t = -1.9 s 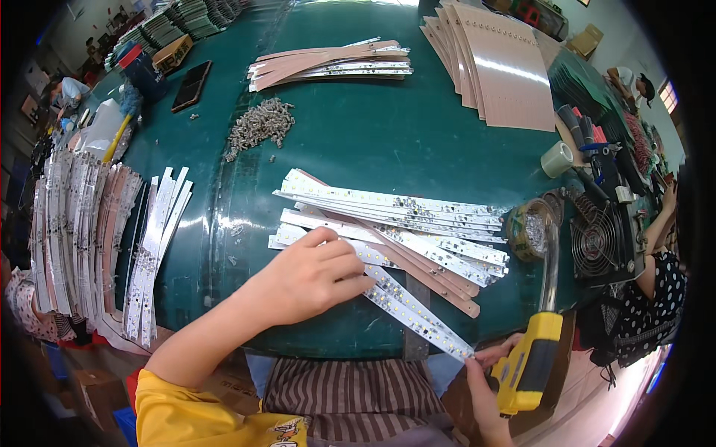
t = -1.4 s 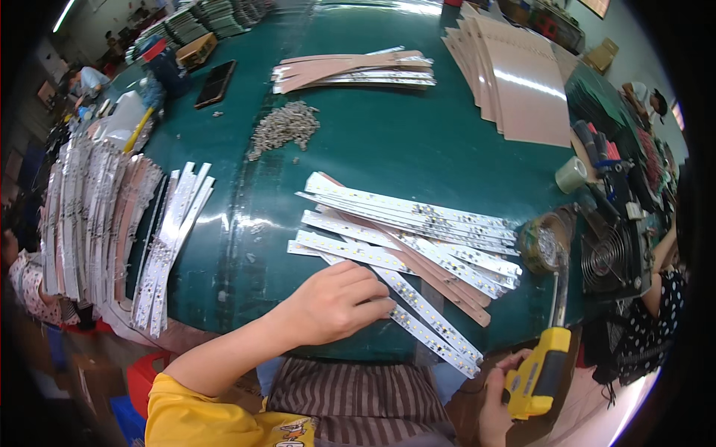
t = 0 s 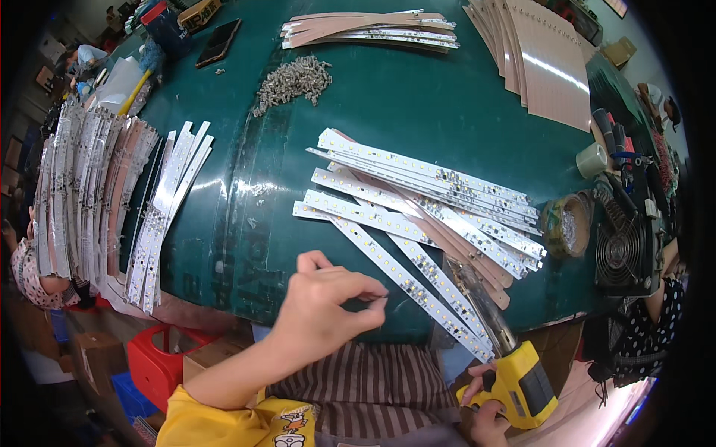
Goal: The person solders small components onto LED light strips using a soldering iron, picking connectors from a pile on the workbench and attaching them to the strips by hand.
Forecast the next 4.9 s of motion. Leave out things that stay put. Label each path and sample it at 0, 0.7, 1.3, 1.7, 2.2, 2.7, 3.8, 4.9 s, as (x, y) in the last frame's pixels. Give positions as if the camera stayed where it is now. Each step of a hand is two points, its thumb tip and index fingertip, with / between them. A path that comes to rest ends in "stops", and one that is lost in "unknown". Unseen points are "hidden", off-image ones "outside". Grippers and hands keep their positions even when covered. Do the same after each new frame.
yellow soldering gun: (515, 358) (500, 368) (497, 368) (483, 370) (483, 368) (491, 365) (545, 346) (481, 355)
white LED strip: (404, 278) (404, 278) (404, 278) (404, 278) (404, 278) (404, 278) (406, 278) (359, 272)
small grey component: (385, 297) (399, 288) (402, 285) (398, 289) (399, 288) (399, 289) (351, 280) (351, 280)
left hand: (377, 300)/(378, 293) (388, 297)/(392, 290) (389, 302)/(398, 291) (386, 298)/(387, 293) (389, 299)/(390, 292) (390, 300)/(389, 293) (284, 197)/(280, 194) (317, 111)/(309, 108)
right hand: (475, 408)/(473, 372) (459, 415)/(467, 373) (461, 409)/(468, 371) (465, 404)/(465, 388) (468, 403)/(467, 386) (466, 398)/(470, 377) (478, 362)/(496, 346) (419, 376)/(436, 363)

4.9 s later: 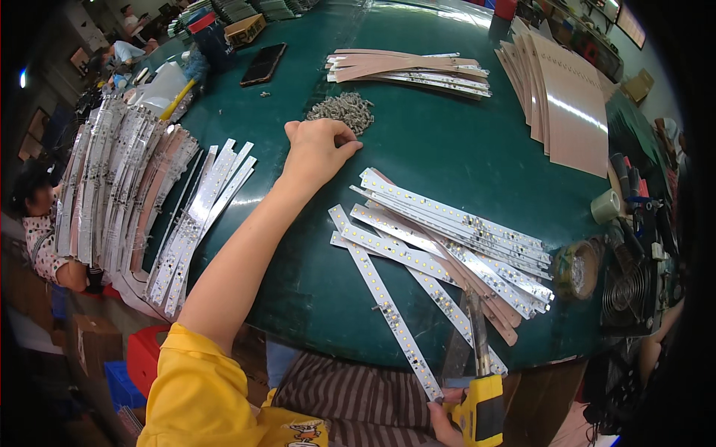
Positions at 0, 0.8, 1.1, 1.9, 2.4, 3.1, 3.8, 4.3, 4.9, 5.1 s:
yellow soldering gun: (486, 388) (520, 377) (536, 372) (528, 388) (526, 393) (521, 395) (533, 372) (517, 390) (510, 392) (509, 393)
white LED strip: (383, 302) (406, 343) stops
small grey component: hidden hidden (357, 135) (394, 226) (432, 297) (431, 301) (441, 299) (431, 300) stops
left hand: (356, 147)/(349, 142) (362, 146)/(353, 145) (356, 141)/(349, 139) (384, 237)/(389, 225) (421, 306)/(423, 298) (417, 307)/(416, 300) (435, 308)/(439, 295) (418, 304)/(419, 298) stops
right hand: (424, 404)/(442, 393) (467, 398)/(469, 388) (486, 398)/(485, 389) (478, 403)/(484, 391) (475, 405)/(480, 394) (476, 407)/(478, 393) (479, 399)/(486, 386) (466, 410)/(479, 394) (459, 412)/(468, 402) (457, 412)/(465, 401)

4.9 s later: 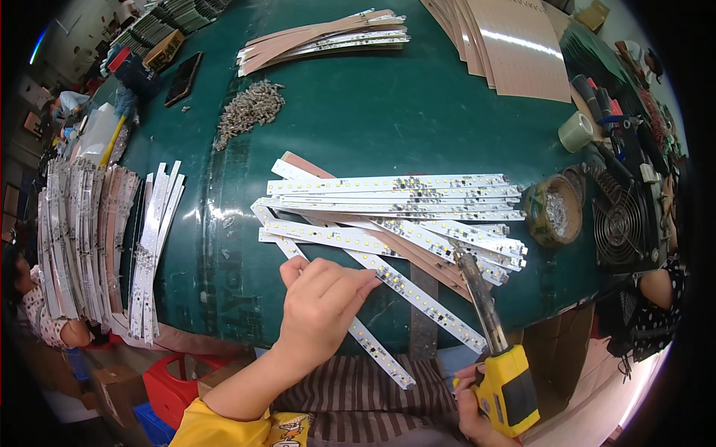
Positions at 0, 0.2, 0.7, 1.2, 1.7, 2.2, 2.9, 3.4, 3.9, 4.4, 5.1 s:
yellow soldering gun: (503, 360) (503, 361) (479, 363) (468, 357) (467, 359) (548, 338) (507, 351) (476, 373) (455, 370) (449, 371) (491, 347)
white LED strip: (393, 278) (393, 278) (393, 278) (393, 278) (393, 278) (393, 278) (374, 279) (357, 288) (372, 316) (370, 313) (373, 320)
small grey component: (378, 276) (378, 276) (377, 279) (374, 279) (375, 280) (373, 279) (339, 289) (339, 289) hidden hidden hidden
small grey component: hidden hidden hidden hidden hidden hidden (258, 125) (241, 130) (390, 258) stops
left hand: (369, 285)/(369, 276) (367, 286)/(369, 277) (368, 289)/(368, 278) (367, 290)/(365, 281) (370, 291)/(367, 282) (369, 293)/(366, 282) (251, 131)/(247, 126) (241, 139)/(240, 137) (383, 268)/(380, 261) (378, 270)/(375, 261) (377, 271)/(376, 262)
right hand: (450, 390)/(457, 377) (449, 389)/(455, 377) (456, 389)/(459, 368) (449, 391)/(456, 378) (447, 393)/(456, 380) (478, 362)/(497, 344) (442, 369)/(463, 354) (423, 390)/(445, 368) (408, 393)/(430, 375) (404, 392)/(426, 375) (464, 382)/(466, 353)

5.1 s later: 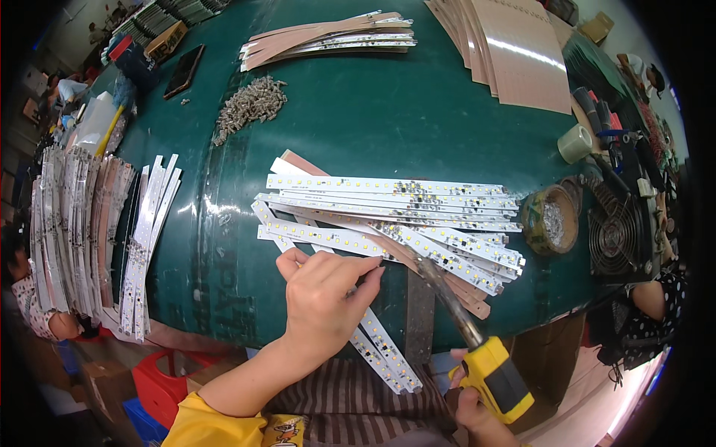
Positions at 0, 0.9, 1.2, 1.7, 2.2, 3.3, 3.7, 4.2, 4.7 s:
yellow soldering gun: (483, 352) (479, 338) (515, 343) (489, 332) (510, 339) (556, 293) (476, 275) (476, 300) (501, 291)
white LED strip: (373, 246) (373, 246) (373, 246) (373, 246) (373, 246) (372, 249) (372, 248) (362, 275) (363, 295)
few copper-backed LED strips: (409, 254) (409, 254) (409, 254) (409, 254) (409, 254) (409, 254) (405, 254) (372, 258) (391, 258)
left hand: (374, 275)/(373, 266) (377, 274)/(373, 272) (376, 274)/(372, 272) (376, 275)/(372, 271) (376, 275)/(372, 271) (348, 267)/(353, 249) (344, 262)/(357, 242) (310, 279)/(331, 258) (299, 284)/(322, 269)
right hand: (457, 386)/(459, 358) (470, 372)/(465, 354) (503, 387)/(487, 349) (479, 374)/(481, 349) (499, 384)/(487, 356) (465, 340)/(522, 310) (457, 316)/(485, 291) (462, 330)/(488, 308) (479, 323)/(500, 309)

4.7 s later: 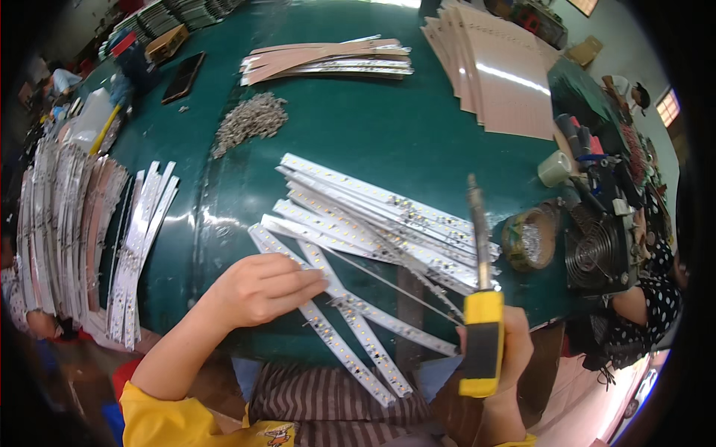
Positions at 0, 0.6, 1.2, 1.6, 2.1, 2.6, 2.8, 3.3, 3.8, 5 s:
yellow soldering gun: (483, 303) (486, 284) (536, 331) (536, 332) (530, 334) (521, 336) (523, 347) (522, 346) (531, 347) (435, 385)
white LED strip: (315, 317) (315, 317) (309, 315) (309, 312) (274, 286) (269, 289) stops
white LED strip: (348, 311) (348, 311) (349, 312) (330, 302) (294, 270) stops
white LED strip: (367, 311) (367, 311) (356, 303) (366, 278) (366, 278) (370, 284) (370, 283) (370, 282) (371, 287) (375, 293)
small grey component: hidden hidden hidden hidden hidden hidden hidden hidden (224, 119) (192, 124)
left hand: (293, 297)/(317, 282) (305, 292)/(321, 281) (388, 381)/(428, 353) (363, 382)/(383, 368) (297, 390)/(327, 351) (231, 182)/(223, 168) (226, 161)/(214, 154) (226, 155)/(214, 148) (221, 124)/(217, 119) (188, 125)/(189, 121)
right hand: (463, 333)/(483, 319) (459, 333)/(488, 311) (478, 369)/(513, 345) (478, 361)/(492, 351) (459, 365)/(484, 347) (452, 359)/(463, 353) (454, 367)/(468, 358) (457, 371)/(474, 358) (472, 367)/(481, 361) (430, 408)/(447, 381)

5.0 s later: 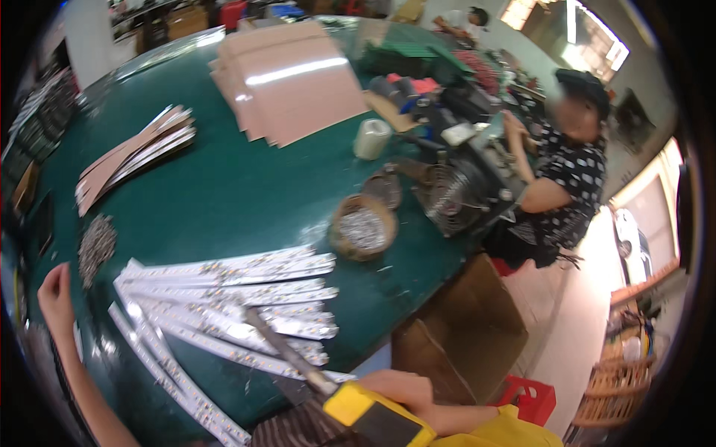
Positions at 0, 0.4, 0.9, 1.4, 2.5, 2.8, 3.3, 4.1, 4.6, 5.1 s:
yellow soldering gun: (345, 400) (410, 360) (411, 367) (407, 371) (392, 349) (394, 373) (394, 372) (397, 368) (422, 358) (434, 362)
white LED strip: (237, 353) (237, 353) (237, 353) (237, 353) (237, 353) (237, 353) (237, 353) (237, 353) (253, 346) (247, 353)
small grey component: (66, 265) (213, 355) (245, 357) (244, 356) (318, 413) (242, 357) (242, 356) (242, 354) (250, 357) (252, 361)
left hand: (63, 268)/(63, 263) (210, 364)/(201, 355) (242, 364)/(235, 361) (246, 364)/(237, 362) (306, 427)/(304, 409) (244, 370)/(235, 364) (242, 366)/(236, 360) (247, 377)/(240, 360) (251, 375)/(245, 361) (251, 374)/(247, 368)
right hand: (356, 420)/(353, 393) (385, 394)/(384, 376) (398, 390)/(381, 375) (378, 408)/(377, 383) (353, 422)/(346, 403) (374, 426)/(364, 390) (395, 413)/(383, 389) (397, 408)/(382, 379) (387, 384)/(387, 359) (400, 390)/(398, 366)

